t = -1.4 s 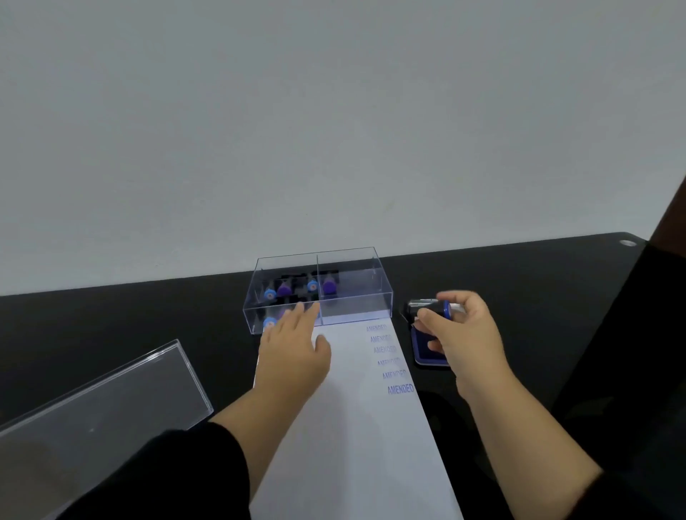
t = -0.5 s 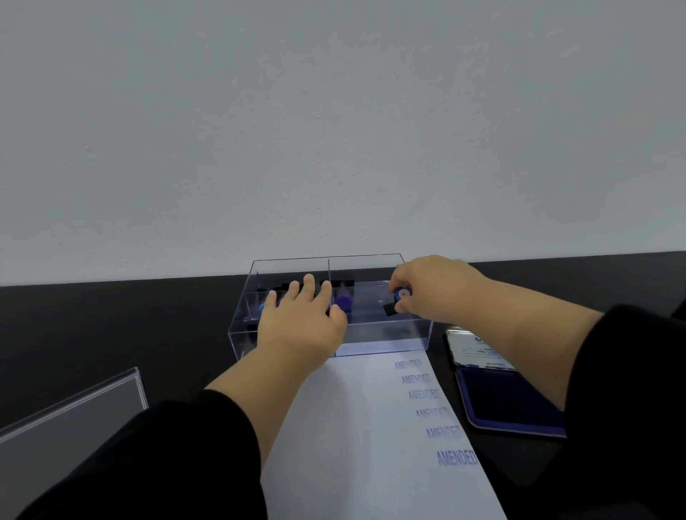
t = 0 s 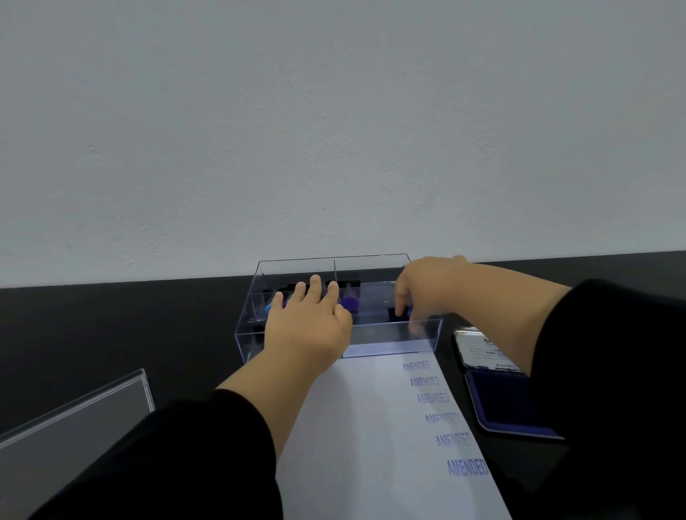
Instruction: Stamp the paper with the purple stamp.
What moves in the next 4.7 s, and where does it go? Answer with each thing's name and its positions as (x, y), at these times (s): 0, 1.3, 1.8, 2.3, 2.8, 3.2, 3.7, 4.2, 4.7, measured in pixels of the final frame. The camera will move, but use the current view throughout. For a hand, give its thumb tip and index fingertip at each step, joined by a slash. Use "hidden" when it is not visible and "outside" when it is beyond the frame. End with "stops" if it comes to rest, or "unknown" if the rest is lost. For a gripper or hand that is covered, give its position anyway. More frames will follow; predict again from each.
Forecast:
purple-topped stamp: (349, 299) (349, 299) (352, 299) (354, 268) (387, 253) (456, 299) (531, 351) (532, 370) (507, 377)
left hand: (335, 300)/(332, 272) (316, 298)/(313, 269) (316, 302)/(313, 270) (309, 300)/(312, 270) (340, 312)/(338, 273) (361, 444)/(371, 401) (380, 485)/(359, 416) stops
right hand: (409, 332)/(395, 314) (344, 267)/(344, 273) (338, 279)/(341, 296) (339, 269)/(344, 275) (372, 262)/(372, 262) (444, 305)/(443, 313) (534, 349)/(515, 331) (520, 364)/(523, 344) (506, 373)/(509, 359)

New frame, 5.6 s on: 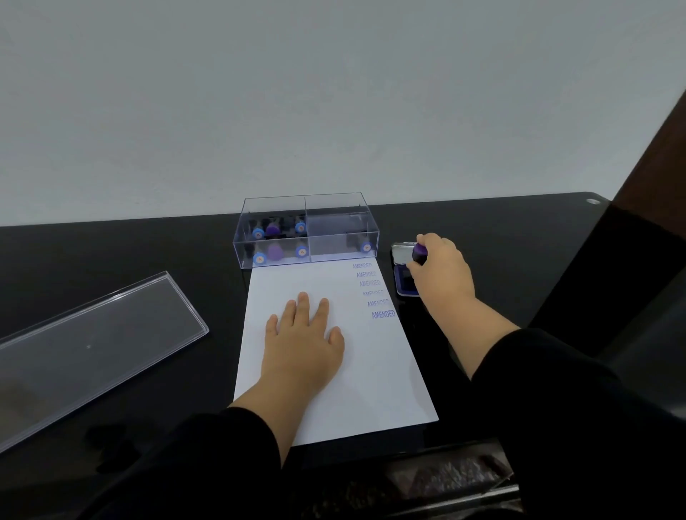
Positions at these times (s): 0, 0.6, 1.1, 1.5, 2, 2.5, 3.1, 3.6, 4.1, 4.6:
purple-topped stamp: (418, 263) (406, 289) (391, 303) (390, 305) (388, 308) (414, 284) (436, 276) (434, 278) (427, 273) (421, 262)
right hand: (414, 259)/(419, 238) (395, 290)/(407, 258) (382, 306)/(387, 292) (379, 308)/(384, 295) (379, 310)/(382, 299) (401, 284)/(415, 273) (423, 267)/(444, 258) (422, 270)/(445, 260) (417, 269)/(433, 264) (417, 263)/(424, 254)

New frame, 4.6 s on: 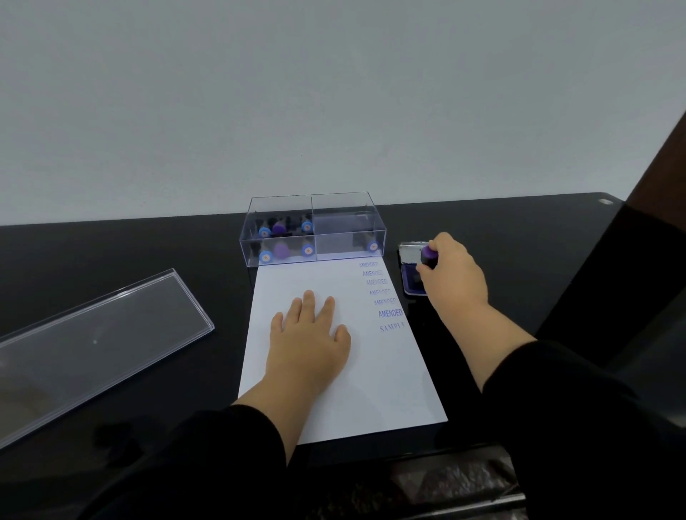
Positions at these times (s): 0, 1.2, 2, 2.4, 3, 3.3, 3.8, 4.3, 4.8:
purple-topped stamp: (429, 262) (441, 294) (402, 316) (400, 320) (400, 318) (449, 295) (460, 294) (454, 296) (447, 287)
open ink pad: (414, 269) (431, 304) (450, 313) stops
right hand: (424, 263)/(431, 253) (441, 293)/(442, 284) (393, 315)/(401, 307) (392, 316)/(396, 310) (392, 316)/(397, 307) (437, 290)/(453, 283) (444, 286)/(468, 279) (438, 289)/(460, 283) (435, 285)/(451, 278)

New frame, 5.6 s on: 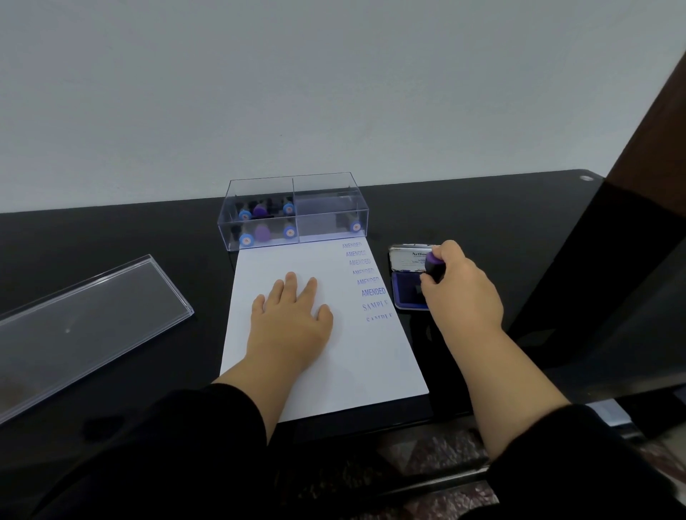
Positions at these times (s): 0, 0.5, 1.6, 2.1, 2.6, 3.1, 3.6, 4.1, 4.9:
purple-topped stamp: (434, 269) (435, 270) (387, 304) (386, 309) (386, 309) (434, 277) (433, 269) (424, 267) (432, 262)
right hand: (431, 273)/(434, 260) (430, 278)/(434, 258) (379, 309)/(385, 291) (381, 314)/(383, 295) (379, 315)/(384, 301) (418, 281)/(437, 265) (416, 272)/(439, 252) (409, 271)/(429, 251) (420, 269)/(435, 249)

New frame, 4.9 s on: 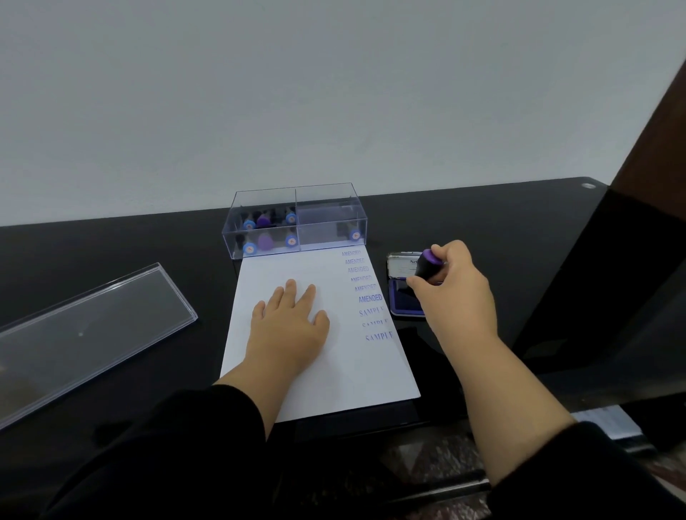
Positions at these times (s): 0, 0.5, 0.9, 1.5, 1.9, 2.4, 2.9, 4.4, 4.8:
purple-topped stamp: (426, 269) (430, 277) (430, 277) (428, 274) (401, 312) (386, 324) (385, 329) (438, 289) (443, 287)
right hand: (414, 276)/(428, 256) (428, 282)/(430, 266) (429, 284)/(430, 269) (419, 279)/(427, 261) (391, 324)/(399, 302) (376, 338)/(382, 319) (378, 341)/(385, 327) (418, 294)/(442, 272) (423, 284)/(451, 273)

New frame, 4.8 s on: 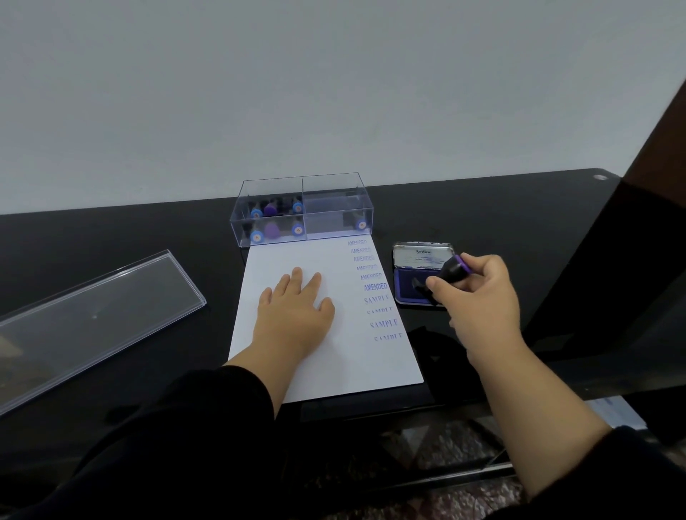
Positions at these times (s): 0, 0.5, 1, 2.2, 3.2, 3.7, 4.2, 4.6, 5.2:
purple-topped stamp: (448, 274) (438, 271) (437, 271) (437, 268) (413, 303) (396, 326) (393, 330) stops
right hand: (428, 272)/(456, 261) (417, 270)/(443, 252) (417, 270)/(444, 256) (434, 275)/(437, 257) (399, 314)/(410, 296) (386, 336)/(394, 324) (387, 339)/(391, 326) stops

